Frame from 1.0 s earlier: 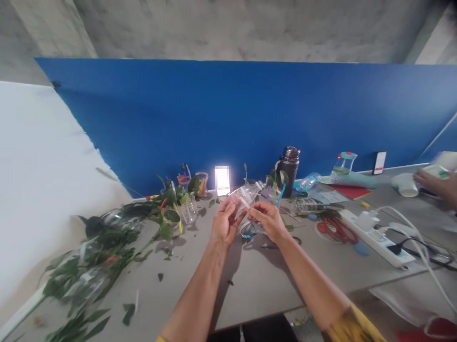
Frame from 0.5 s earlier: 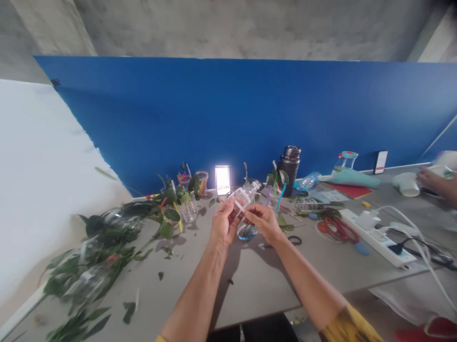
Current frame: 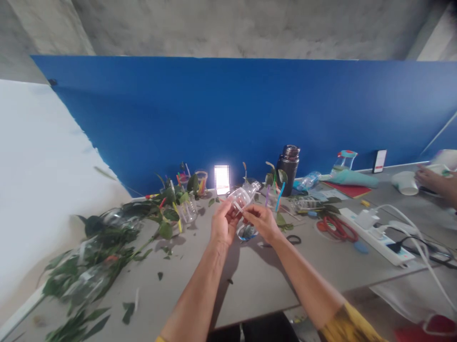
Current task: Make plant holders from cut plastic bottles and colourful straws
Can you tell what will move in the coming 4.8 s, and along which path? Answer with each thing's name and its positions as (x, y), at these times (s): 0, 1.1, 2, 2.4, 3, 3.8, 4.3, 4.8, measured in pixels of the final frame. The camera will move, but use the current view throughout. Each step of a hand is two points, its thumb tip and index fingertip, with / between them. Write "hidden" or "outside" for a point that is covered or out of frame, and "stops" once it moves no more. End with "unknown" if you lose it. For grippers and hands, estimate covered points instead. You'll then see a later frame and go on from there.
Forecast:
thin roll of white tape: (247, 231) (250, 237) (251, 232) (252, 235) (247, 236) stops
left hand: (234, 200)/(234, 199) (238, 204)/(236, 205) (243, 206)/(240, 208) (232, 201)/(228, 205) (223, 206)/(222, 207) (225, 201)/(224, 208) (227, 205)/(224, 205) (222, 207)/(220, 205)
right hand: (241, 213)/(242, 216) (241, 211)/(244, 218) (243, 210)/(244, 204) (238, 212)/(239, 217) (230, 215)/(236, 221) (233, 214)/(239, 228) (234, 219)/(235, 224) (231, 219)/(231, 212)

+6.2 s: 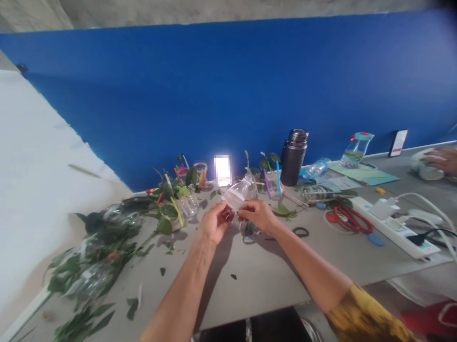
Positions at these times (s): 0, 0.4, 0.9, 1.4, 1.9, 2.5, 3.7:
clear cut plastic bottle top: (236, 194) (232, 195) (234, 193) (237, 193) (236, 192) (230, 187) (224, 190)
thin roll of white tape: (249, 230) (249, 229) (250, 231) (252, 232) (250, 228) (247, 221) (239, 215)
right hand: (236, 213)/(237, 217) (236, 213)/(238, 219) (235, 210)/(237, 214) (235, 208)/(234, 204) (236, 206)/(238, 206) (231, 201)/(236, 200) (231, 202)/(232, 199)

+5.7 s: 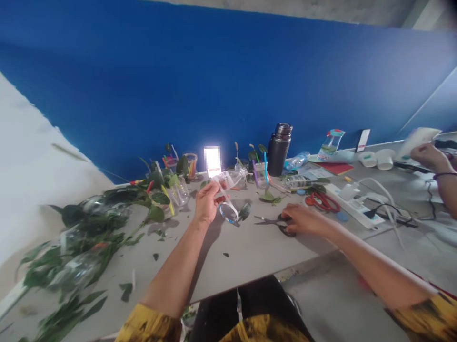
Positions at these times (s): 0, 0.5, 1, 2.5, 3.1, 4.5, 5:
clear cut plastic bottle top: (226, 181) (228, 183) (236, 187) (237, 181) (231, 183) (230, 180) (225, 180)
thin roll of white tape: (229, 213) (230, 215) (235, 218) (249, 216) (242, 211) hidden hidden
black-handled scissors: (277, 222) (276, 210) (263, 204) (272, 218) (259, 216) (292, 227) hidden
left hand: (223, 183)/(221, 185) (225, 184)/(227, 184) (232, 187)/(237, 189) (249, 210)/(237, 183) (231, 194)/(225, 179) (225, 191)/(228, 176) (224, 193)/(229, 178)
right hand: (289, 229)/(284, 222) (279, 224)/(279, 217) (267, 211)/(270, 214) (273, 230)/(271, 218) (258, 228)/(258, 214) (302, 231)/(298, 220) (236, 206)/(234, 205)

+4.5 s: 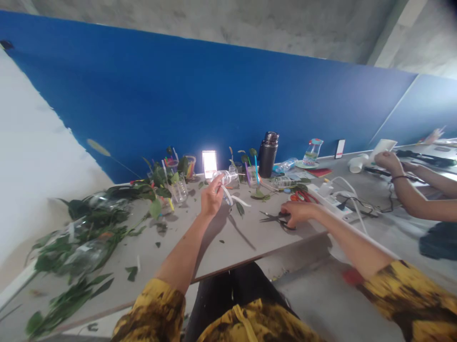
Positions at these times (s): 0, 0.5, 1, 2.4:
clear cut plastic bottle top: (225, 179) (221, 179) (218, 179) (215, 175)
right hand: (287, 223)/(284, 214) (230, 198)/(228, 198) (223, 192)/(225, 198) (223, 192)/(225, 199)

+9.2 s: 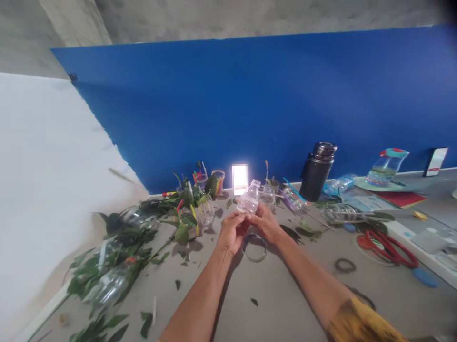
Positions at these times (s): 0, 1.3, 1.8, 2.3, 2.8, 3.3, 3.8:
clear cut plastic bottle top: (248, 200) (241, 203) stops
right hand: (247, 217)/(244, 202) (249, 207)/(243, 208) (252, 209)/(249, 211) (248, 211)/(245, 213) stops

